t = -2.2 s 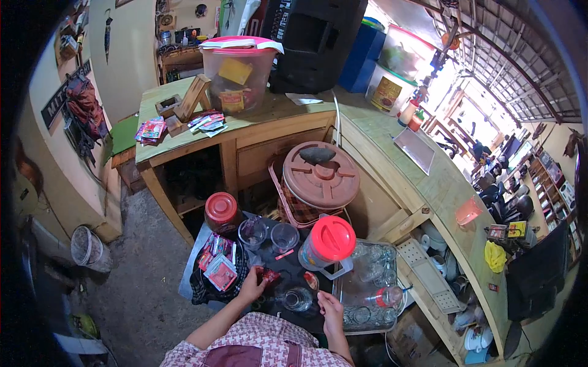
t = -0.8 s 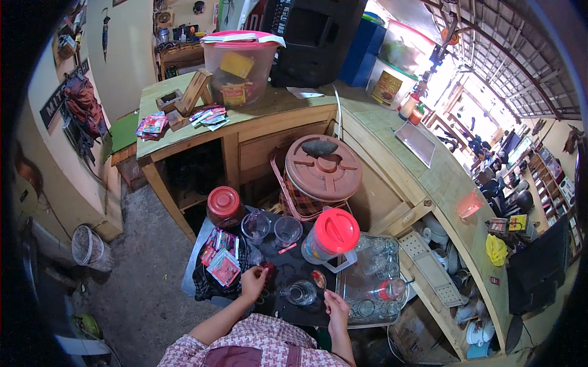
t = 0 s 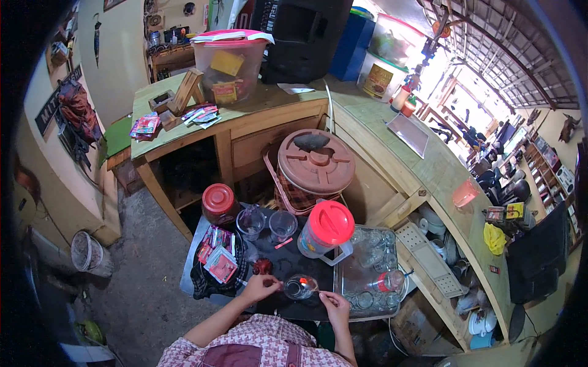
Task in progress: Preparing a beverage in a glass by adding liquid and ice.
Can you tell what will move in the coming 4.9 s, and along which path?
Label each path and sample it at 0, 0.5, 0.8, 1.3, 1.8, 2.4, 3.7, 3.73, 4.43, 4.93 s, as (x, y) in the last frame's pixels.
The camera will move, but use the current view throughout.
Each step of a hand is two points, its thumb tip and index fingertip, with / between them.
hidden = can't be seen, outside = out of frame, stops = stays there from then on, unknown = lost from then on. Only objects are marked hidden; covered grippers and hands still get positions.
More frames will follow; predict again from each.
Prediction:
metal spoon: (315, 289) (311, 294) (314, 292) (314, 291) (309, 293) (304, 288) stops
left hand: (280, 284)/(277, 285) (288, 300)/(282, 277) (297, 303)/(294, 272) (298, 305)/(301, 276) (290, 297)/(294, 271) (287, 289)/(292, 267) (286, 282)/(287, 265) (286, 282)/(288, 266) (287, 288)/(290, 269) (287, 287)/(290, 269)
right hand: (323, 295)/(322, 292) (316, 298)/(319, 297) (318, 295)/(322, 294) (318, 294)/(323, 294) (314, 297)/(319, 296) (310, 293)/(312, 292) stops

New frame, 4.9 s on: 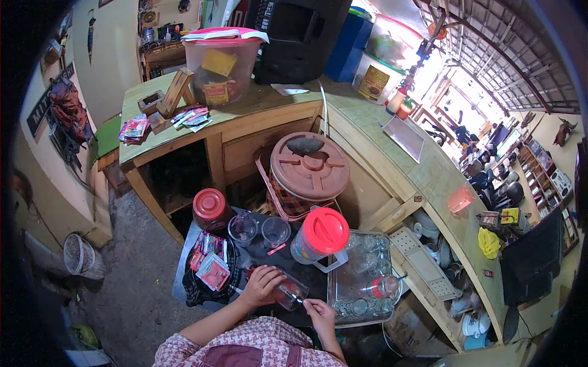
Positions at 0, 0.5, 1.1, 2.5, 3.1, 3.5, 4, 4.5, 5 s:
clear glass mug: (289, 292) (289, 291) (289, 291) (290, 297) stops
metal spoon: (298, 298) (297, 298) (300, 300) (300, 301) (299, 306) (296, 306) (305, 307) (304, 306) (299, 304)
left hand: (282, 295)/(284, 277) (279, 292)/(282, 275) (281, 296)/(282, 277) (280, 303)/(287, 281) stops
right hand: (305, 303)/(305, 301) (308, 310)/(305, 304) (311, 306)/(311, 302) (312, 306)/(305, 301) (304, 308)/(305, 304) (299, 311)/(298, 305) (309, 315)/(307, 309) (315, 312)/(311, 308) (307, 303)/(306, 299)

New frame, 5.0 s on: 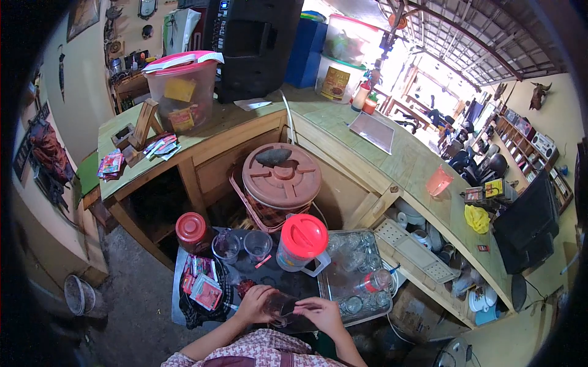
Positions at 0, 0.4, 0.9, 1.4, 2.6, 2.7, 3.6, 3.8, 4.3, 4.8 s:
metal spoon: (291, 311) (296, 299) (294, 287) (296, 288) (303, 302) (301, 306) (293, 309) (297, 305) (303, 300) (304, 295)
left hand: (275, 315)/(275, 292) (287, 325)/(284, 295) (279, 333)/(292, 305) (261, 330)/(294, 319) (285, 322)/(281, 294) (286, 322)/(280, 294) (281, 317)/(275, 290) (279, 316)/(270, 287) (252, 293)/(242, 295) (254, 296)/(250, 290)
right hand: (298, 309)/(298, 305) (304, 289)/(301, 288) (298, 268)/(293, 263) (300, 262)/(292, 258) (319, 289)/(314, 290) (315, 298)/(310, 297) (304, 308)/(300, 305) (310, 301)/(307, 299) (319, 291)/(315, 290) (330, 286)/(323, 287)

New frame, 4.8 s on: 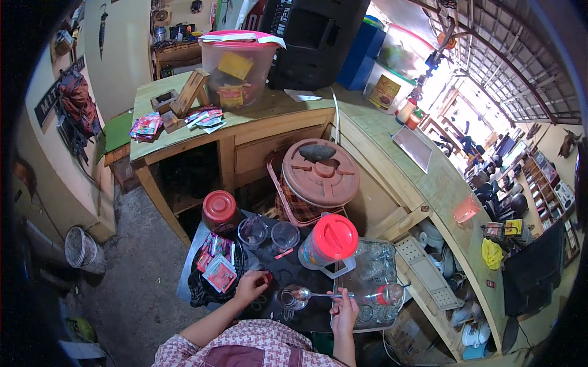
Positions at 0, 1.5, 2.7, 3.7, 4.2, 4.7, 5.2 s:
metal spoon: (320, 295) (292, 279) (294, 281) (292, 283) (308, 281) (317, 298) (318, 302)
right hand: (347, 290)/(339, 290) (310, 270)/(305, 271) (314, 274)/(309, 274) (313, 280)/(309, 280) (327, 283)/(323, 282) (335, 301)/(331, 300) (335, 306)/(331, 306)

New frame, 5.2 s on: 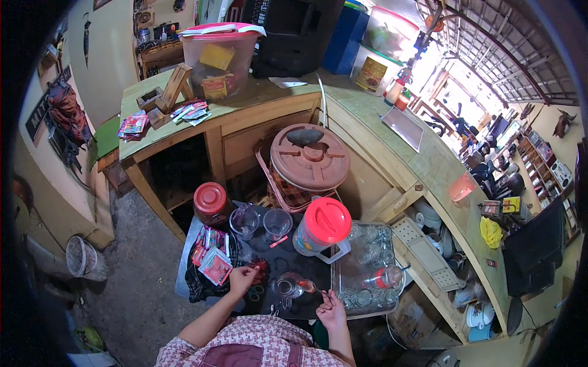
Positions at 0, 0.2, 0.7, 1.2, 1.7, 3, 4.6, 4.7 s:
clear glass mug: (289, 285) (289, 285) (290, 287) (289, 285) (289, 285) (293, 285) (308, 293) (308, 292)
metal spoon: (316, 289) (316, 292) (308, 287) (303, 287) (305, 288) (322, 290) (321, 296) (322, 296)
left hand: (258, 267)/(257, 273) (266, 270)/(261, 278) (294, 297)/(286, 281) (292, 296)/(284, 278) (289, 292)/(282, 273) (292, 301)/(287, 268) (302, 309)/(299, 279) (302, 308)/(299, 279)

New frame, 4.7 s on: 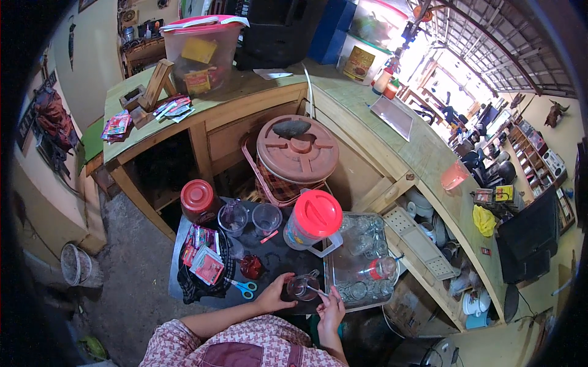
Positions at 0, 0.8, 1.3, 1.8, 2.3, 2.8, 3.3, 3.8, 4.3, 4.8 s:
left hand: (297, 303)/(292, 274) (299, 303)/(304, 267) (306, 304)/(293, 270) (296, 302)/(305, 259) (288, 298)/(305, 264) (293, 298)/(294, 266) (292, 296)/(290, 268) (290, 295)/(287, 272) (292, 296)/(285, 277) (293, 297)/(283, 281)
right hand: (333, 294)/(331, 289) (332, 291)/(330, 285) (325, 288)/(324, 281) (322, 286)/(320, 280) (328, 284)/(326, 278) (326, 277)/(323, 272) (323, 279)/(320, 274) (322, 282)/(319, 277) (324, 287)/(322, 280) (319, 286)/(317, 279)

